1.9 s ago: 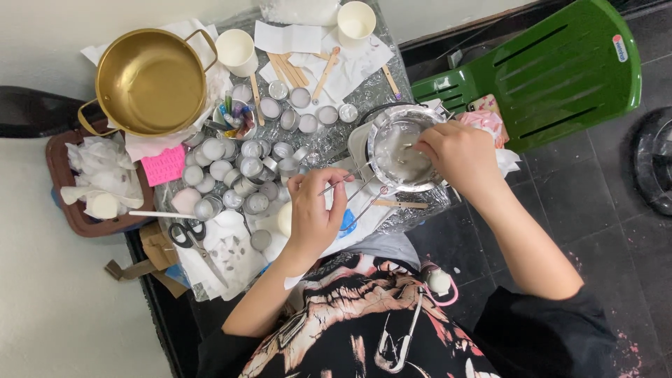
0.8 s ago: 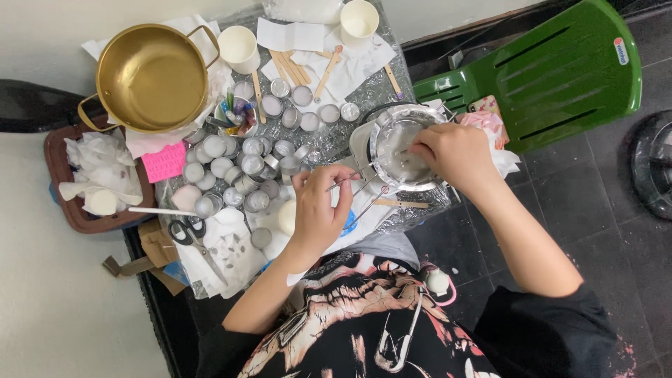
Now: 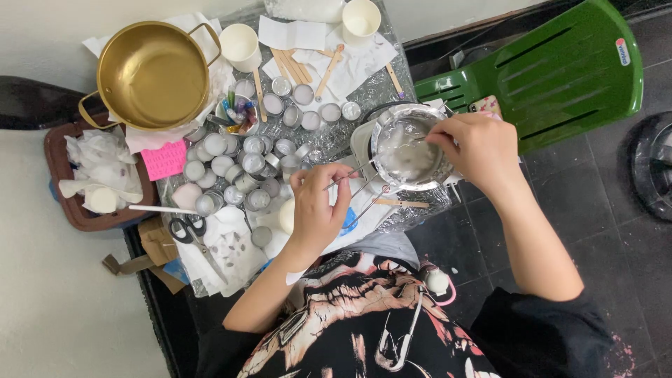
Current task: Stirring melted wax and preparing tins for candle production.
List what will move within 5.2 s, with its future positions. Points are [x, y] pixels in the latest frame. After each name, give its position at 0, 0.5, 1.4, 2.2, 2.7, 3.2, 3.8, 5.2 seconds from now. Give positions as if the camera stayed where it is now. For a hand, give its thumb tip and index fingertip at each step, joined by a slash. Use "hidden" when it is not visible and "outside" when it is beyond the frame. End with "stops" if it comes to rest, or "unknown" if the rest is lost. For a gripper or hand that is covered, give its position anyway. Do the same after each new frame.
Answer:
thin metal spatula: [339, 181] [346, 179] [233, 219] [249, 231] [254, 221] [308, 210] [378, 163] [392, 141]
metal tweezers: [422, 141] [450, 140] [309, 196] [293, 201] [390, 160] [451, 158] [465, 167] [463, 175]
small metal wick tab: hidden [438, 140] [300, 200] [280, 207] hidden hidden hidden hidden
left hand: [346, 180]/[344, 174] [350, 181]/[350, 175] [232, 224]/[228, 221] [245, 237]/[243, 236] [246, 229]/[245, 227] [298, 215]/[298, 214] [371, 168]/[368, 164] [388, 141]/[387, 136]
right hand: [429, 137]/[437, 136] [454, 140]/[467, 138] [313, 198]/[321, 193] [292, 204]/[300, 197] [391, 161]/[397, 155] [450, 160]/[455, 154] [461, 172]/[466, 164] [461, 179]/[467, 171]

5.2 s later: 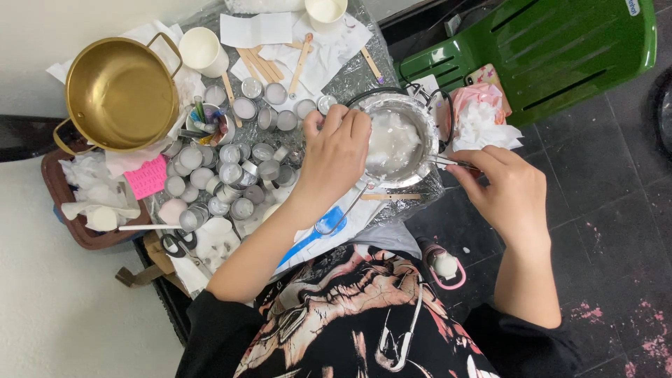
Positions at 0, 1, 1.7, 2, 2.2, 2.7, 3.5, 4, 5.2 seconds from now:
thin metal spatula: [371, 132] [375, 142] [372, 155] [371, 154] [369, 155] [343, 158] [339, 181] stops
metal tweezers: [452, 162] [451, 160] [430, 159] [412, 164] [409, 159] [390, 128] [390, 135] [391, 124] [390, 130]
left hand: [367, 132]/[364, 127] [372, 150]/[368, 145] [370, 159]/[366, 155] [370, 160]/[366, 156] [367, 162]/[362, 158] [338, 169]/[333, 166] [342, 188]/[337, 184] [333, 188]/[330, 185] [332, 189]/[326, 187]
right hand: [450, 167]/[456, 157] [453, 166]/[461, 156] [434, 163]/[437, 152] [421, 168]/[419, 162] [417, 160]/[415, 154] [395, 126]/[400, 120] [400, 132]/[400, 127] [399, 129]/[398, 123] [396, 134]/[398, 128]

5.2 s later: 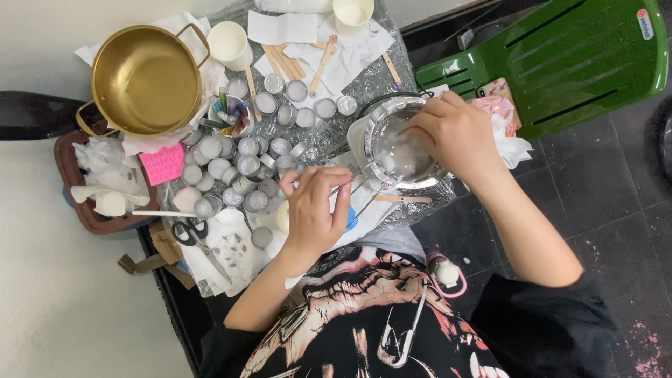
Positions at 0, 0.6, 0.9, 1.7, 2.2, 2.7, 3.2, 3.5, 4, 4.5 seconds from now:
thin metal spatula: [352, 178] [371, 158] [380, 157] [385, 155] [374, 163] [375, 165] [375, 163] [375, 157] [380, 156] [367, 158]
left hand: [348, 184]/[343, 181] [365, 168]/[361, 166] [374, 169]/[372, 167] [376, 172]/[379, 168] [368, 182]/[367, 177] [368, 185]/[365, 182] [369, 179]/[366, 174] [369, 175]/[366, 170] [374, 172]/[373, 167] [361, 173]/[357, 171]

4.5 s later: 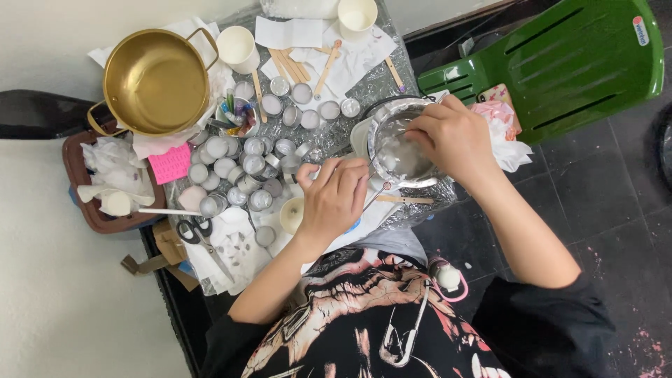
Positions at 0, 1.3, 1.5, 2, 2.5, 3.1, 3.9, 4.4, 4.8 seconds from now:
thin metal spatula: [372, 160] [375, 166] [374, 167] [369, 169] [364, 173] [350, 173] [247, 227] [264, 231] [266, 229]
metal tweezers: [403, 133] [422, 128] [408, 130] [411, 124] [442, 124] [455, 129] [307, 205] stops
small metal wick tab: hidden hidden hidden hidden [430, 127] [437, 134] [300, 211] [295, 208] [292, 212]
left hand: [365, 174]/[362, 172] [369, 176]/[364, 174] [369, 175]/[364, 173] [365, 179]/[360, 177] [360, 178]/[357, 176] [346, 176]/[343, 175] [235, 236]/[231, 234] [260, 236]/[256, 235] [262, 236]/[257, 235]
right hand: [410, 137]/[412, 131] [430, 126]/[435, 122] [416, 132]/[419, 126] [418, 129]/[421, 122] [450, 121]/[456, 118] [465, 128]/[475, 125] [312, 208]/[310, 201] stops

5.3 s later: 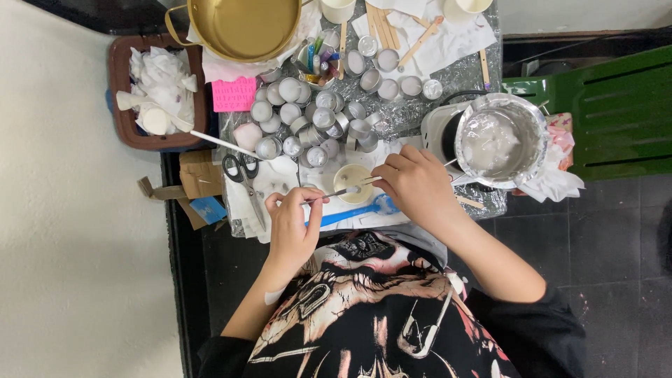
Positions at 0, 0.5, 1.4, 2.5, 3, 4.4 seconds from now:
thin metal spatula: [327, 195] [315, 193] [436, 171] [451, 146] [456, 157] [456, 160]
metal tweezers: [370, 181] [368, 185] [497, 199] [517, 182] [494, 177] [519, 190]
small metal wick tab: [354, 189] [350, 187] hidden hidden [381, 195] [381, 195]
left hand: [320, 202]/[319, 198] [308, 197]/[306, 195] [430, 176]/[431, 173] [442, 144]/[440, 148] [445, 157]/[442, 160] [446, 170]/[446, 164]
right hand: [378, 186]/[379, 175] [373, 190]/[375, 182] [485, 193]/[502, 187] [510, 180]/[519, 174] [488, 177]/[498, 183] [508, 182]/[518, 178]

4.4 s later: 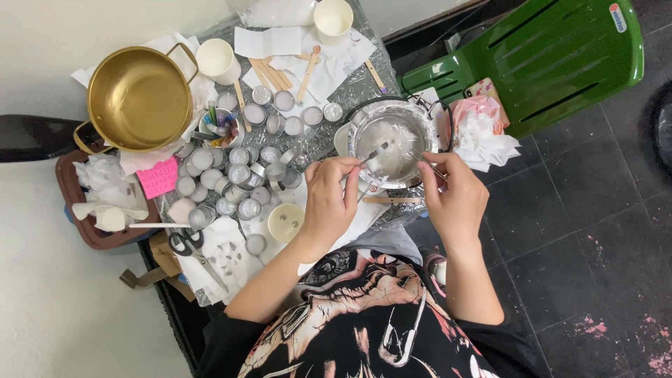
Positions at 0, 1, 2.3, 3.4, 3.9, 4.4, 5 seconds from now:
thin metal spatula: [362, 162] [372, 159] [369, 135] [382, 143] [360, 144] [373, 158] [379, 134]
metal tweezers: [433, 168] [421, 133] [439, 143] [453, 148] [453, 150] [453, 153] [444, 153]
left hand: [357, 173]/[353, 169] [369, 164]/[365, 157] [364, 143]/[362, 136] [380, 147]/[379, 144] [359, 149]/[353, 143] [370, 165]/[366, 160] [377, 141]/[372, 136]
right hand: [420, 164]/[428, 157] [421, 140]/[425, 131] [434, 147]/[441, 138] [447, 151]/[452, 142] [445, 152]/[451, 142] [445, 156]/[449, 145] [443, 158]/[449, 147]

